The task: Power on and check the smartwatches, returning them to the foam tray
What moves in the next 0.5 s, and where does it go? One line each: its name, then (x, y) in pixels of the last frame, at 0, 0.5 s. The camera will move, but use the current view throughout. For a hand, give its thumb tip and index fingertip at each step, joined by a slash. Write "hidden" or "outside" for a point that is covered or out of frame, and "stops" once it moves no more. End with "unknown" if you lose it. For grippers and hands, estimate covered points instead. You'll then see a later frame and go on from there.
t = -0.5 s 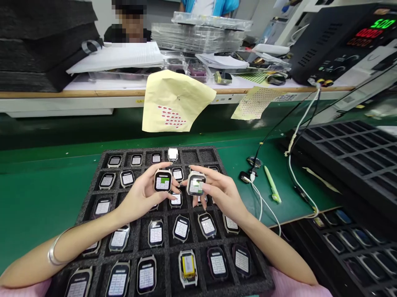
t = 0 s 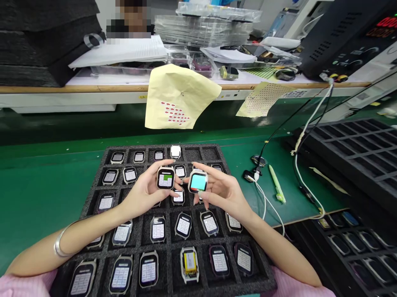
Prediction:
silver square smartwatch: (198, 181) (209, 160)
right hand: (198, 193)/(193, 163) (205, 170)/(203, 151)

